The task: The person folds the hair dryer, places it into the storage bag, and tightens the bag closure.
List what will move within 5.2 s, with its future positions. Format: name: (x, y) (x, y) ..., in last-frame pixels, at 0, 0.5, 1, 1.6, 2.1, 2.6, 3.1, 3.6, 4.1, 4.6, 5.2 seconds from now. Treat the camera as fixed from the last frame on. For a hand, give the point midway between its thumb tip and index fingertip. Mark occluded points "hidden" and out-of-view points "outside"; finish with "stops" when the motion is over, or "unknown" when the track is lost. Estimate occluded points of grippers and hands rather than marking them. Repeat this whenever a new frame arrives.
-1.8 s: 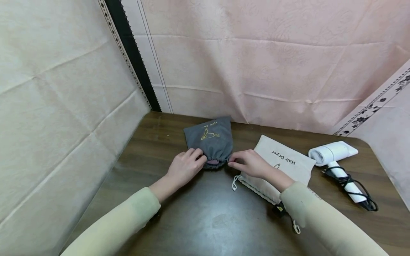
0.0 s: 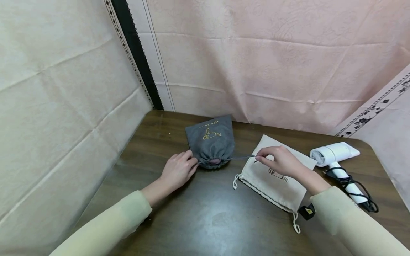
white hair dryer with black cord: (337, 168) (337, 168) (337, 168) (337, 168) (337, 168) (337, 168) (337, 168) (337, 168) (337, 168) (337, 168) (330, 162)
left hand: (195, 164) (184, 154) (176, 147) (181, 143) (183, 147) (192, 144) (205, 144) (211, 150) (211, 157) (214, 171) (217, 182)
right hand: (255, 160) (267, 152) (270, 155) (252, 147) (233, 148) (229, 152) (252, 151) (293, 151) (325, 163) (331, 170) (334, 170)

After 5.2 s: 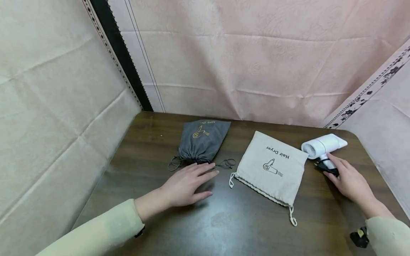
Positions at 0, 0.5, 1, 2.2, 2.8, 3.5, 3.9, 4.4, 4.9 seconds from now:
white hair dryer with black cord: (326, 159) (325, 158) (326, 157) (267, 163) (237, 185) (232, 195) stops
left hand: (214, 183) (214, 186) (213, 185) (204, 181) (198, 181) (200, 188) (205, 190) (213, 193) (220, 197)
right hand: (325, 162) (326, 162) (328, 161) (273, 171) (247, 195) (242, 207) (246, 206) (265, 194) (265, 186)

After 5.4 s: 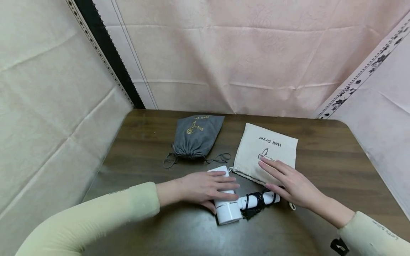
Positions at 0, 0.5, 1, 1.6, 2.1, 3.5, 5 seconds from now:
white hair dryer with black cord: (238, 201) (242, 205) (244, 193) (240, 179) (242, 175) (243, 169) (240, 165)
left hand: (225, 206) (230, 209) (231, 198) (226, 185) (231, 180) (235, 176) (234, 175)
right hand: (261, 174) (260, 172) (264, 164) (274, 155) (269, 149) (260, 142) (247, 137)

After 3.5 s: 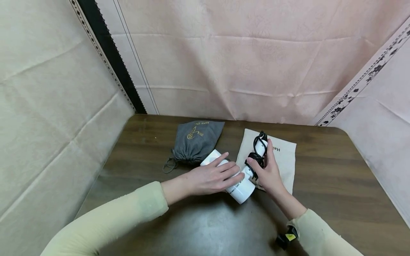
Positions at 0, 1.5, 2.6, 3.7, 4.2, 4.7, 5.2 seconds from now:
white hair dryer with black cord: (242, 174) (239, 170) (236, 176) (227, 186) (227, 185) stops
cream drawstring bag: (267, 161) (267, 161) (267, 161) (272, 153) stops
left hand: (234, 181) (233, 180) (230, 183) (222, 193) (222, 192) (214, 187) (219, 184)
right hand: (259, 147) (246, 143) (238, 151) (257, 169) (259, 165) stops

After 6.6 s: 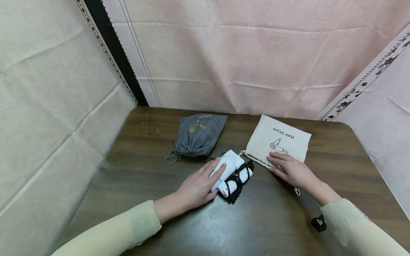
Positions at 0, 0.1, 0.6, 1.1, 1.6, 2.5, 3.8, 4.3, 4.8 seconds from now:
white hair dryer with black cord: (231, 176) (231, 176) (231, 175) (251, 174) (258, 174) (256, 169) (253, 169) (250, 165) (250, 164)
left hand: (221, 177) (220, 178) (219, 175) (239, 175) (246, 173) (249, 164) (248, 163) (242, 164) (240, 163)
right hand: (268, 164) (268, 163) (270, 164) (272, 153) (270, 153) (266, 158) (259, 166) (261, 165) (260, 162)

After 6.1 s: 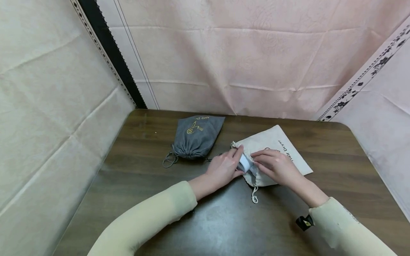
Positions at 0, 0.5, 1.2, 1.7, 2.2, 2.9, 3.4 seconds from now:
white hair dryer with black cord: (247, 164) (246, 163) (255, 166) stops
left hand: (242, 159) (242, 157) (246, 158) (240, 160) (237, 160) stops
right hand: (253, 163) (255, 163) (261, 164) (265, 170) (277, 186) (277, 191) (280, 189)

